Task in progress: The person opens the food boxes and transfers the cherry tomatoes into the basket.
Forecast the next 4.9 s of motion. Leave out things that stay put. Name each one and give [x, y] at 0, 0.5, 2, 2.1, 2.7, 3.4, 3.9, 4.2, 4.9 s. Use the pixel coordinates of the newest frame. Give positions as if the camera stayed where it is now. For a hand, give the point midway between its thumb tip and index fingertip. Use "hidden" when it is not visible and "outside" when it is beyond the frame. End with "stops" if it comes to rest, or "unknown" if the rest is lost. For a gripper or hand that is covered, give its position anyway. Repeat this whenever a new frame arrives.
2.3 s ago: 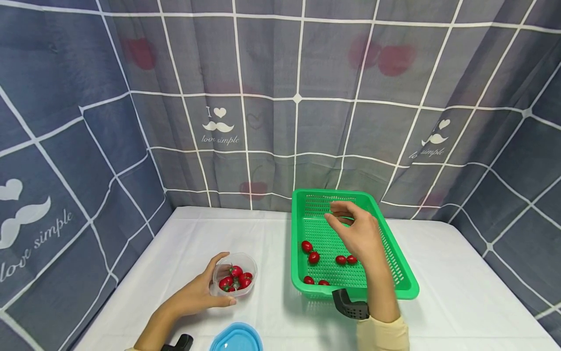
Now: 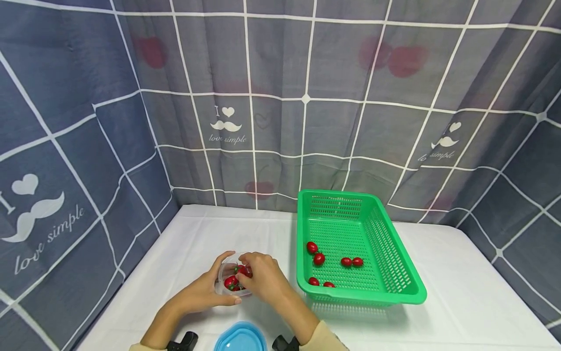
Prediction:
red cherry tomato: [241, 270] [241, 270] [238, 272] [238, 272] [237, 272] [236, 272] [236, 267] [239, 259] [260, 238]
right hand: [236, 270] [237, 274] [238, 279] [238, 279] [237, 278] [237, 279] [235, 275] [234, 264] [257, 242]

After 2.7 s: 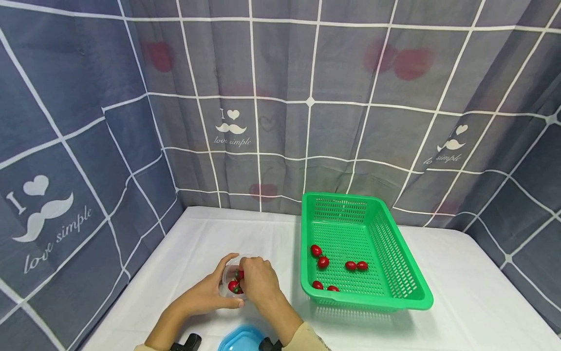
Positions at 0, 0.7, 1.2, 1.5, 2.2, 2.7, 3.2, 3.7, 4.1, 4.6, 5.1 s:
red cherry tomato: [241, 274] [240, 274] [240, 269] [242, 261] [263, 240] [285, 230] [316, 222] [341, 219] [354, 218] [348, 239] [348, 239]
right hand: [241, 280] [240, 281] [239, 277] [238, 266] [260, 244] [283, 232] [313, 224] [340, 219] [352, 218] stops

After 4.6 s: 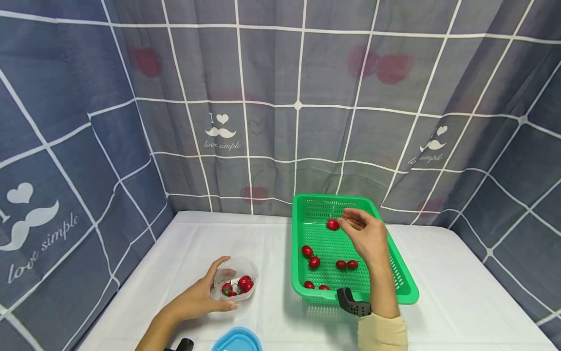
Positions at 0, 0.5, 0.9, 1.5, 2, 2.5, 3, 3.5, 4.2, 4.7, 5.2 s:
right hand: [340, 216] [337, 217] [328, 216] [295, 223] [272, 234] [244, 255] [228, 277] [223, 286] [220, 290] [222, 288] [224, 284]

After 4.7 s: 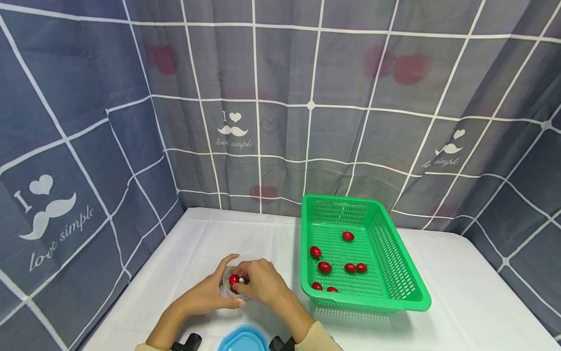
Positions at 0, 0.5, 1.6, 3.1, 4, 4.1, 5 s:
red cherry tomato: [234, 280] [236, 276] [253, 252] [302, 226] [329, 220] [331, 220] [315, 265]
right hand: [230, 285] [233, 282] [250, 257] [301, 230] [328, 224] stops

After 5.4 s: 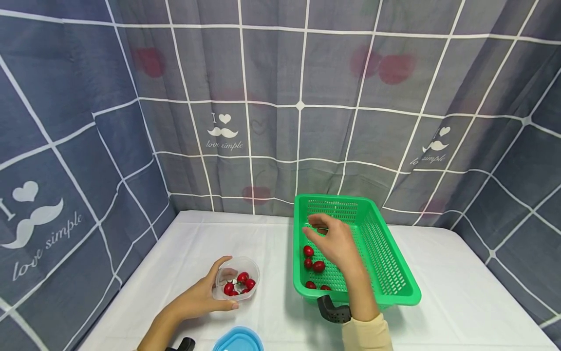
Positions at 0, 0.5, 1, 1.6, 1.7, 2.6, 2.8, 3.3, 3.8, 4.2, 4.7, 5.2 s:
red cherry tomato: [243, 277] [243, 277] [243, 277] [243, 277] [243, 277] [240, 279] [239, 279] [237, 278] [237, 279] [237, 279] [235, 277] [236, 263]
right hand: [303, 227] [284, 234] [262, 248] [241, 266] [239, 270] [237, 288] [236, 288] [234, 287] [233, 286] [235, 285] [230, 283] [232, 270]

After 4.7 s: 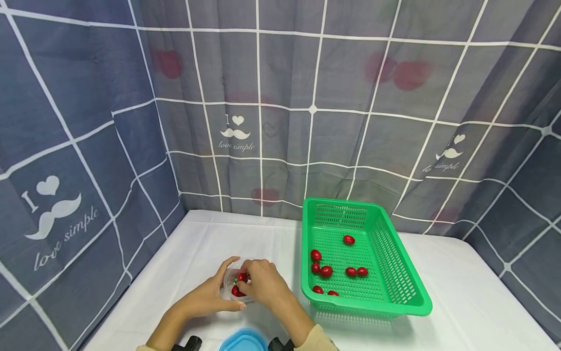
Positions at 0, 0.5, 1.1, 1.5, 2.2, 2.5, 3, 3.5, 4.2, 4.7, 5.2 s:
red cherry tomato: [243, 277] [245, 263] [261, 245] [279, 236] [318, 222] [328, 221] [372, 297] stops
right hand: [238, 283] [240, 270] [255, 249] [273, 241] [315, 226] [327, 223] [338, 222] [337, 222] [298, 232] [273, 243] [251, 263]

